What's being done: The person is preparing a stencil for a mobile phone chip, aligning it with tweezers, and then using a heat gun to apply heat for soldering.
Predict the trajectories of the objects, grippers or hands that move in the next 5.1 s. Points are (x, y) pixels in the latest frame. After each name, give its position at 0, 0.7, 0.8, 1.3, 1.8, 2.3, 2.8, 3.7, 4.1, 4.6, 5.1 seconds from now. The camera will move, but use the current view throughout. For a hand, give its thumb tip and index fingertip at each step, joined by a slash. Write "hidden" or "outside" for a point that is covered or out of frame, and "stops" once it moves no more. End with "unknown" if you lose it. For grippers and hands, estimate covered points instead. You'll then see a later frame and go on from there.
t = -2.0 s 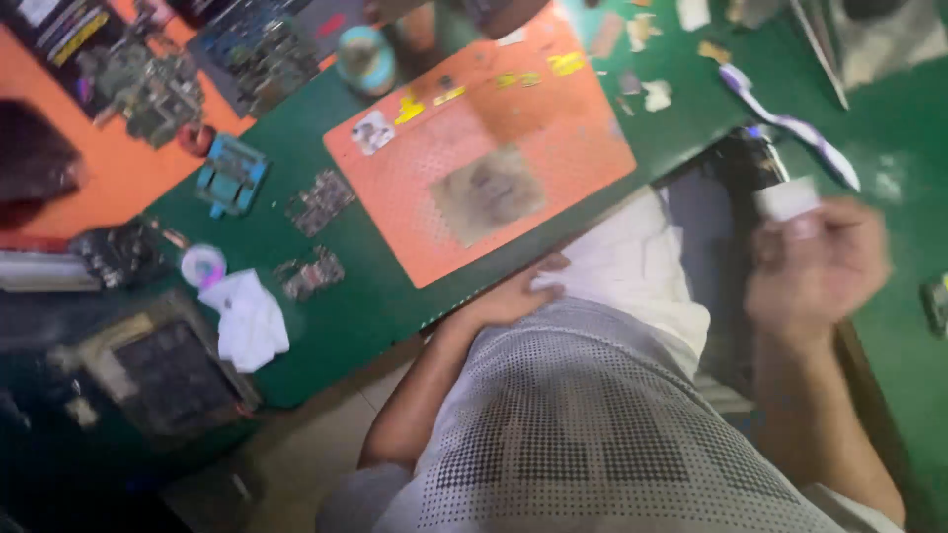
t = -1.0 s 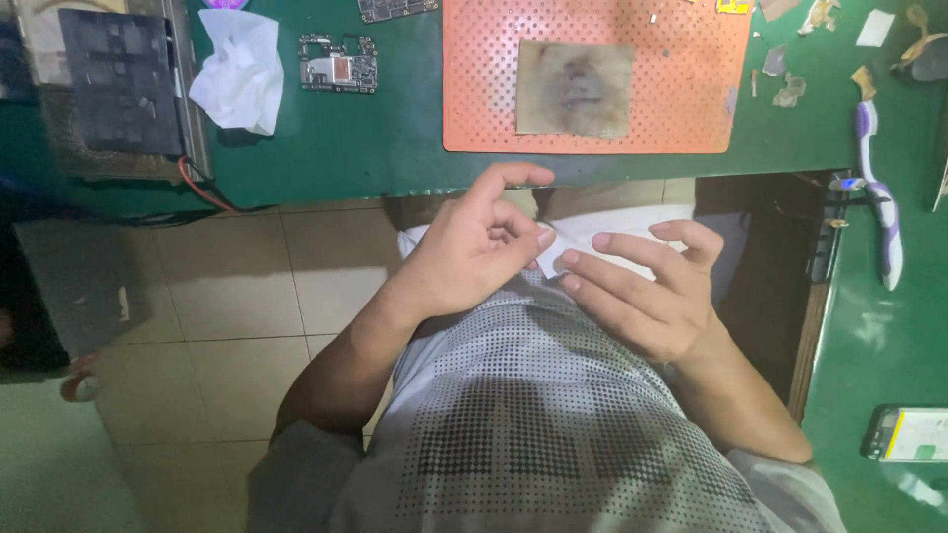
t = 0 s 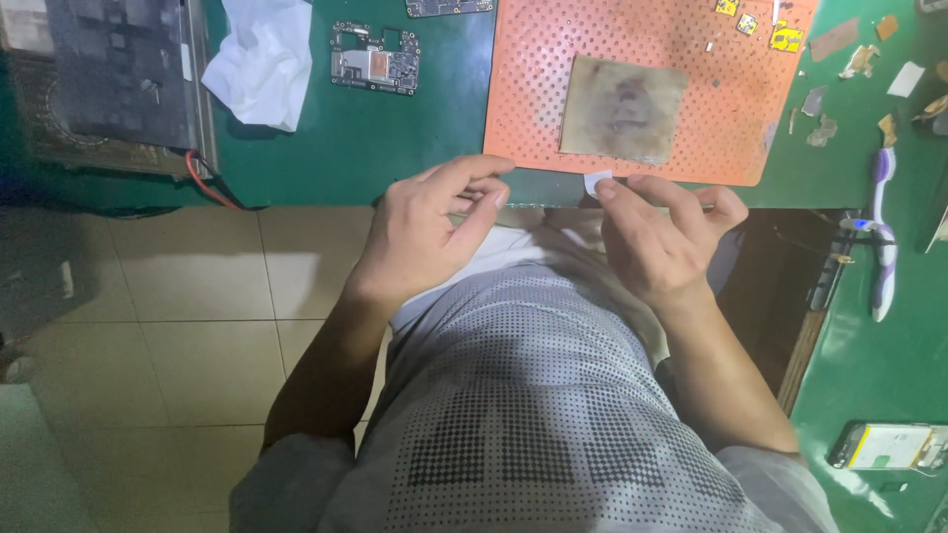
white tape piece with chip: (597, 182) (632, 205) (631, 214) (631, 238) (681, 223) (662, 240) (680, 259) hidden hidden (700, 270) (718, 363)
metal reballing stencil: (121, 77) (121, 77) (121, 77) (121, 77) (130, 67) (540, 265) (643, 278) (633, 275) (633, 276) (643, 277) (712, 332)
left hand: (496, 196)/(509, 169) (623, 239)/(623, 198) (641, 240)/(642, 214) (619, 270)/(618, 244) (167, 108)/(23, 66) (518, 268)/(512, 231) (690, 297)/(675, 266) (684, 292)/(672, 269) (683, 292)/(672, 265) (683, 292)/(686, 267) (769, 359)/(772, 352)
right hand: (612, 190)/(594, 191) (660, 215)/(672, 187) (656, 221)/(668, 194) (663, 242)/(671, 223) (717, 236)/(731, 224) (707, 252)/(712, 226) (717, 274)/(725, 228) (704, 277)/(709, 239) (701, 280)/(705, 241) (681, 293)/(722, 237) (737, 384)/(794, 383)

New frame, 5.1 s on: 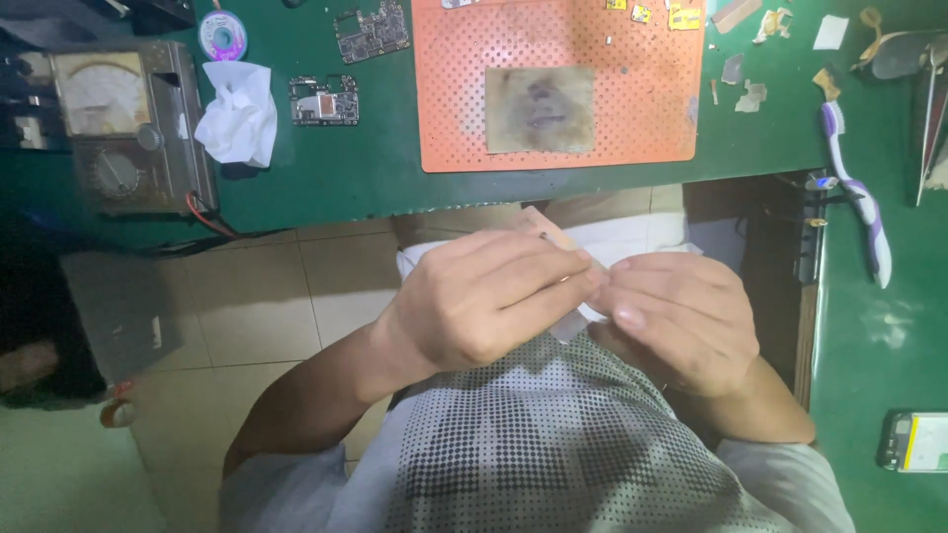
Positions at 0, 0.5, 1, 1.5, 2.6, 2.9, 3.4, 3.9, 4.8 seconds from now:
white tape piece with chip: (591, 312) (583, 318) (581, 306) hidden (573, 111) stops
metal reballing stencil: (551, 274) (550, 289) (540, 295) (550, 241) (507, 77) (501, 74) (514, 75) (523, 87) (526, 78)
metal tweezers: (927, 136) (927, 136) (927, 136) (927, 136) (927, 136) (927, 136) (927, 136) (929, 77) (769, 78)
left hand: (579, 285)/(589, 281) (558, 288)/(566, 291) (569, 293)/(569, 286) (541, 238)/(560, 225) (540, 144)/(542, 101) (535, 145)/(541, 98) (548, 151)/(555, 105) (557, 154)/(560, 122) (560, 146)/(560, 117)
right hand: (596, 326)/(620, 309) (599, 315)/(615, 327) (578, 317)/(595, 311) (574, 239)/(596, 215) (548, 155)/(554, 106) (550, 158)/(557, 122) (660, 159)/(662, 144) (914, 134)/outside (737, 172)/(747, 138)

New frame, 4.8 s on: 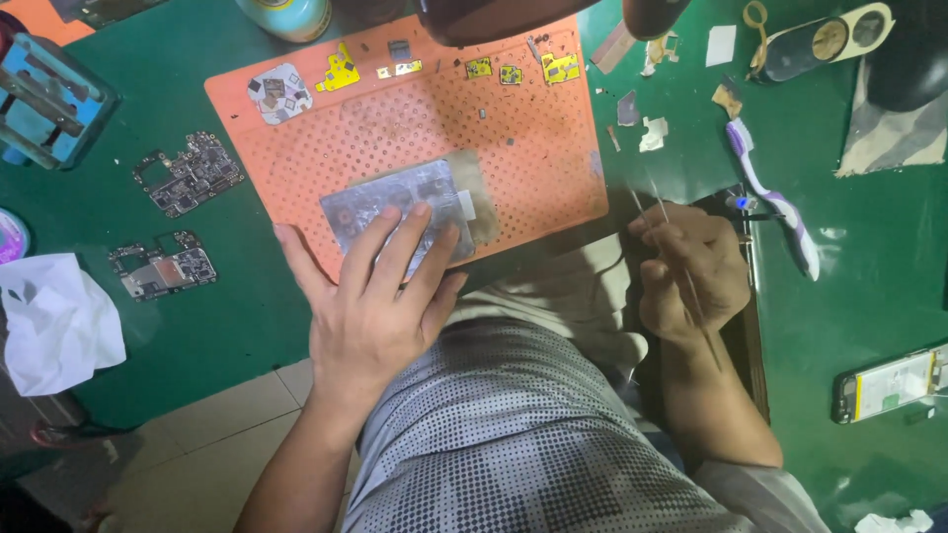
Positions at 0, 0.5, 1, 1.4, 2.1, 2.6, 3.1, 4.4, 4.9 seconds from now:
metal tweezers: (680, 269) (661, 256) (659, 251) (659, 248) (542, 290) (531, 280) (533, 280) (559, 280) (531, 279)
left hand: (463, 265)/(454, 233) (458, 265)/(454, 232) (459, 264)/(452, 232) (458, 264)/(452, 231) (414, 248)/(422, 224) (440, 264)/(414, 207) (460, 273)/(422, 214) (471, 298)/(426, 212) (461, 300)/(423, 214)
right hand: (662, 268)/(664, 231) (643, 255)/(638, 224) (640, 250)/(635, 224) (645, 247)/(639, 221) (506, 301)/(502, 273) (494, 292)/(489, 266) (494, 291)/(490, 266) (518, 285)/(510, 253) (492, 285)/(489, 263)

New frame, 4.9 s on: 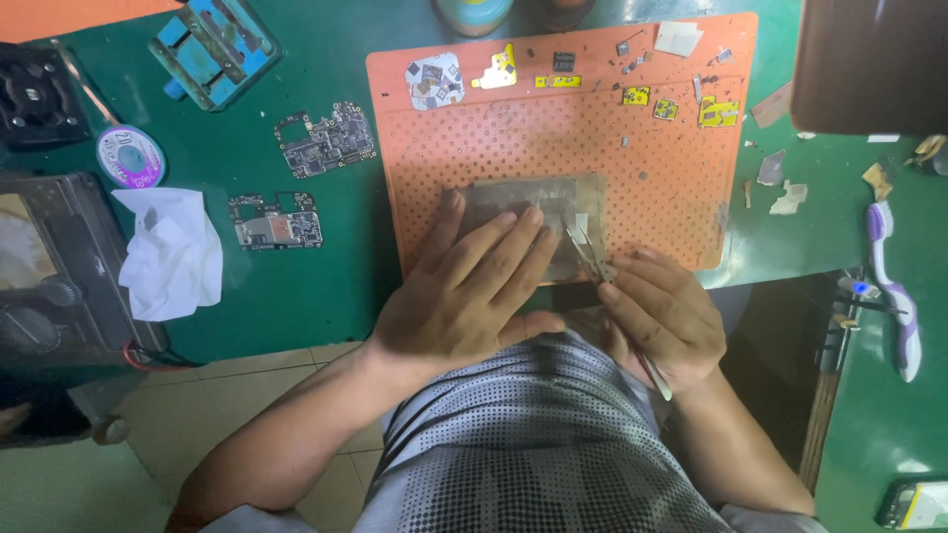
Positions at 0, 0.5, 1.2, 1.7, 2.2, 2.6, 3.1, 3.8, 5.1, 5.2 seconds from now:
metal tweezers: (622, 314) (645, 314) (634, 321) (608, 308) (658, 325) (655, 324) (659, 325) (620, 320) (691, 359) (745, 362)
left hand: (570, 327)/(555, 234) (577, 325)/(560, 231) (564, 322)/(549, 237) (569, 325)/(553, 231) (572, 325)/(561, 230) (573, 328)/(565, 238) (571, 320)/(556, 238) (560, 318)/(554, 239) (565, 318)/(573, 249) (569, 335)/(574, 256)
right hand: (601, 317)/(602, 295) (628, 328)/(631, 298) (614, 327)/(615, 301) (595, 322)/(595, 296) (637, 329)/(637, 303) (636, 329)/(639, 302) (640, 329)/(640, 303) (600, 323)/(606, 303) (668, 346)/(668, 318) (728, 354)/(711, 336)

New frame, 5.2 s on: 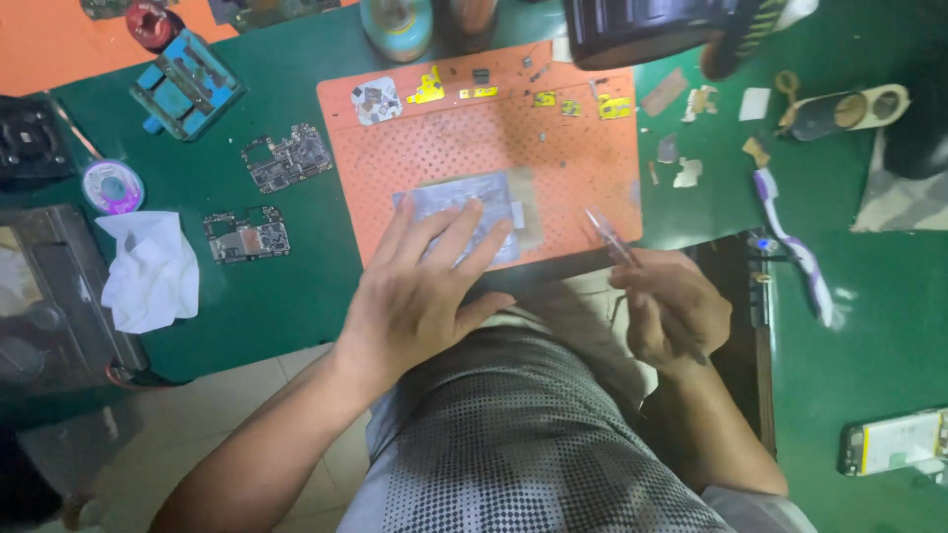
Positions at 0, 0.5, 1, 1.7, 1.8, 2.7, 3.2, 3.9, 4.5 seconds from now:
white tape piece with chip: (517, 215) (514, 223) (513, 234) (508, 205) (505, 207) (491, 199) stops
metal reballing stencil: (456, 224) (461, 247) (466, 266) (468, 245) (477, 256) (491, 245) stops
metal tweezers: (646, 287) (876, 236) (850, 209) stops
small brownish scraper blade: (755, 151) (755, 151) (755, 151) (733, 174) (617, 229) hidden hidden (489, 221) (491, 217)
purple and white toothbrush: (794, 247) (794, 247) (792, 231) (823, 257) stops
left hand: (513, 300)/(504, 226) (499, 295)/(487, 258) (493, 297)/(465, 301) (484, 313)/(484, 255) (498, 324)/(497, 253) (477, 284)/(487, 264) (478, 290)/(491, 264) (491, 296)/(493, 269) (495, 300)/(494, 259)
right hand: (640, 290)/(627, 280) (878, 277)/(848, 244) (796, 217)/(804, 221) (734, 189)/(730, 179) (640, 224)/(630, 222) (504, 241)/(491, 227) (499, 237)/(493, 225) (489, 248)/(485, 229) (493, 248)/(489, 226)

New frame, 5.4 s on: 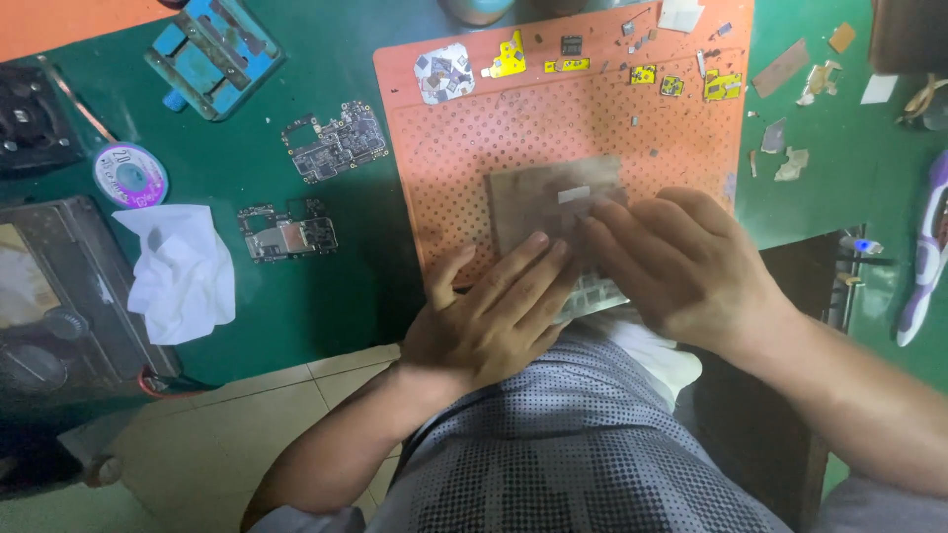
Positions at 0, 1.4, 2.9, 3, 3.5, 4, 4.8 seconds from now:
white tape piece with chip: (573, 194) (573, 194) (579, 230) (583, 241) (628, 263) (645, 269) (666, 286)
metal reballing stencil: (575, 252) (574, 254) (580, 302) (581, 309) (575, 323) (574, 279) (589, 295)
small brownish scraper blade: hidden hidden (678, 248) (767, 251) (860, 267) (806, 277) (807, 323)
crumpled white tissue: (179, 274) (179, 274) (179, 274) (179, 274) (179, 274) (179, 274) (311, 304)
left hand: (576, 313)/(580, 265) (573, 316)/(577, 267) (548, 352)/(583, 332) (540, 356)/(576, 341) (564, 351)/(571, 314) (561, 275)/(575, 222) (321, 423)/(318, 399)
right hand: (601, 242)/(593, 225) (584, 269)/(590, 234) (700, 263)/(684, 257) (799, 265)/(782, 266) (870, 283)/(908, 253) (821, 295)/(856, 257) (802, 334)/(824, 319)

